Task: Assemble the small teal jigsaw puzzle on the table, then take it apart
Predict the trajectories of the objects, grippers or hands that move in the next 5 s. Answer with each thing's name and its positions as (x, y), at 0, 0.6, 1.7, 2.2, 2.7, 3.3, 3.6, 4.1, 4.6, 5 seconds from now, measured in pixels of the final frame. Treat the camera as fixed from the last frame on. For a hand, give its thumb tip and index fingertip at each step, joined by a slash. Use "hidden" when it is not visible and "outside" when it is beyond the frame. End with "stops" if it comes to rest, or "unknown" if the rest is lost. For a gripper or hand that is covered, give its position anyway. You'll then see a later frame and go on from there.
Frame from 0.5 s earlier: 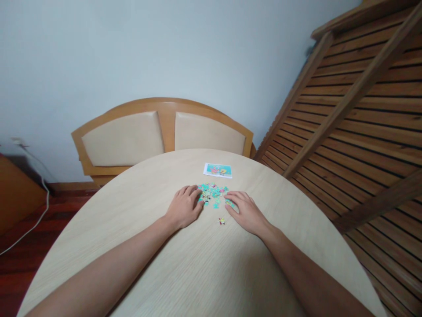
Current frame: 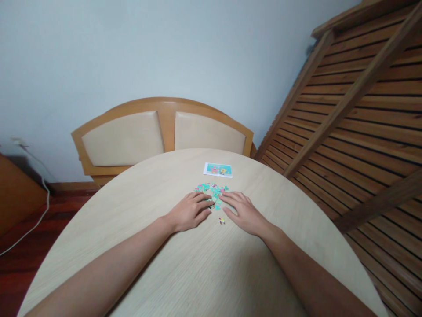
yellow and red puzzle piece: (222, 221) (222, 221) (219, 226) (217, 227) (216, 226) (217, 227) (217, 227) (217, 228) (223, 233) (224, 235)
yellow patterned puzzle piece: hidden hidden (211, 207) (215, 220) (215, 221) (216, 222) (216, 222) (216, 223) (221, 229) (223, 230)
left hand: (211, 212)/(216, 206) (205, 206)/(208, 202) (211, 207)/(213, 200) (218, 215)/(214, 209) (217, 217)/(215, 212) (215, 218)/(215, 217) (215, 219)/(214, 217) (213, 221)/(213, 220) (222, 238)/(216, 238) (218, 225)/(219, 224)
right hand: (224, 209)/(217, 199) (221, 219)/(216, 205) (223, 227)/(219, 224) (221, 228)/(219, 225) (218, 228)/(219, 223) (220, 228)/(218, 222) (220, 228)/(218, 223) (220, 228)/(219, 224) (225, 216)/(220, 216) (229, 207)/(226, 209)

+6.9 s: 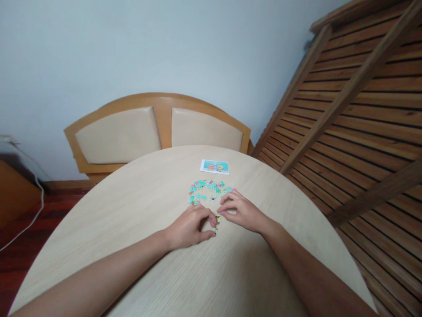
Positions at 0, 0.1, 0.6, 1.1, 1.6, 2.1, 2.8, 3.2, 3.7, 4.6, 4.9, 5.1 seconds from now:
teal and black puzzle piece: hidden hidden hidden hidden hidden (213, 199) (217, 196) hidden hidden (211, 230) stops
left hand: (213, 235)/(214, 227) (213, 235)/(214, 226) (214, 232)/(214, 225) (217, 232)/(217, 230) (219, 235)/(220, 230) (217, 236)/(222, 233) (199, 206)/(202, 202) (207, 224)/(215, 224) (205, 217)/(211, 216) (209, 225)/(212, 229) stops
right hand: (220, 213)/(217, 214) (220, 214)/(217, 214) (220, 214)/(217, 215) (220, 214)/(217, 215) (230, 197)/(227, 197) (232, 196)/(228, 194) (221, 204)/(215, 195) (221, 208)/(215, 209) (222, 211)/(218, 204) (220, 228)/(210, 221) (219, 229)/(212, 225) (219, 229)/(213, 225)

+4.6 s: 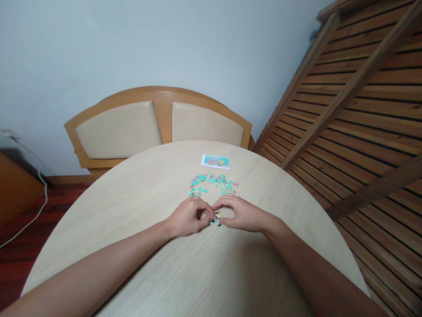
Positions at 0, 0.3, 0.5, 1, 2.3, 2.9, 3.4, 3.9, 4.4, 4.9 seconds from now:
teal multicolored puzzle piece: hidden hidden hidden (193, 194) (196, 192) (208, 209) (212, 215) stops
left hand: (211, 217)/(214, 221) (212, 220)/(214, 223) (211, 220)/(214, 223) (213, 220)/(213, 224) (196, 195)/(198, 193) (208, 205)/(207, 199) (212, 209)/(210, 199) (215, 211)/(209, 196) (214, 211)/(212, 197) (213, 213)/(214, 202)
right hand: (221, 220)/(211, 213) (220, 221)/(213, 217) (220, 221)/(214, 217) (218, 222)/(214, 220) (228, 195)/(223, 195) (217, 224)/(214, 210) (216, 224)/(214, 212) (216, 224)/(214, 213) (216, 223)/(215, 214) (216, 223)/(218, 214)

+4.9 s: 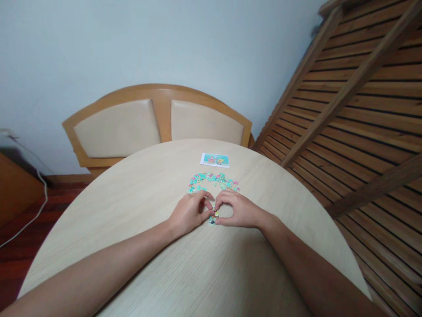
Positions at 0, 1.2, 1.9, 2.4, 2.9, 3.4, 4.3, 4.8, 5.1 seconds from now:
teal and yellow puzzle piece: hidden hidden hidden hidden hidden hidden (217, 193) (213, 199) (213, 202)
left hand: (212, 212)/(213, 201) (207, 225)/(218, 223) (207, 206)/(212, 203) (210, 222)/(220, 221) (206, 205)/(209, 199) (206, 201)/(203, 187) (209, 207)/(219, 195) (211, 196)/(212, 202) (211, 197)/(210, 203)
right hand: (215, 222)/(217, 213) (215, 220)/(216, 212) (220, 199)/(218, 190) (221, 197)/(219, 189) (220, 200)/(215, 198) (219, 199)/(216, 190) (219, 193)/(220, 193) (216, 201)/(216, 204) (212, 208)/(209, 199)

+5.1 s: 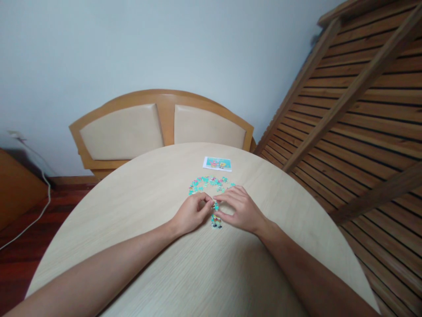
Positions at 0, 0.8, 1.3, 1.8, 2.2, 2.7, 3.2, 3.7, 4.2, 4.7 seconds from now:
teal and yellow puzzle piece: (216, 206) (222, 216) (222, 216) (222, 218) (220, 213) stops
plain teal puzzle piece: hidden hidden hidden (230, 200) (225, 206) (226, 211) (223, 213) (224, 212) (227, 215) (227, 215)
left hand: (214, 201)/(213, 207) (213, 223)/(220, 221) (213, 223)/(222, 221) (218, 229)/(222, 222) (217, 223)/(220, 218) (216, 222)/(221, 217) (216, 223)/(222, 216) (218, 227)/(224, 216) stops
right hand: (215, 212)/(212, 202) (223, 225)/(223, 214) (223, 224)/(221, 216) (226, 204)/(222, 196) (226, 209)/(225, 206) (229, 213)/(225, 208) (224, 216)/(226, 211) (224, 212)/(225, 207) (230, 199)/(230, 196) (236, 193)/(234, 193)

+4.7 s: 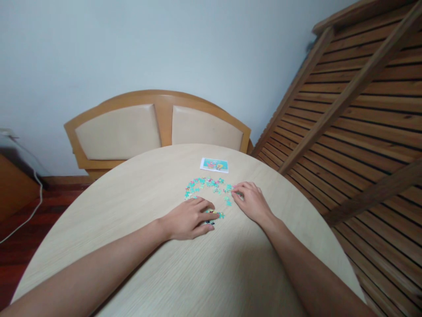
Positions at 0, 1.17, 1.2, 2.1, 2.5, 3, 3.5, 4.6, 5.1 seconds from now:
teal patterned puzzle piece: hidden hidden hidden (224, 182) (223, 194) (222, 200) (213, 206) (213, 211) (211, 211)
left hand: (214, 230)/(221, 218) (216, 230)/(222, 218) (215, 231)/(222, 218) (214, 230)/(224, 220) (213, 227)/(219, 225) (211, 227)/(220, 226) (210, 207)/(212, 205) (211, 210)/(212, 211) (204, 204)/(205, 201)
right hand: (232, 194)/(231, 195) (221, 185)/(219, 181) (222, 184)/(219, 182) (226, 186)/(221, 181) (225, 192)/(221, 192) (222, 198)/(221, 195) (215, 206)/(213, 205) (216, 223)/(214, 212) (216, 223)/(215, 216)

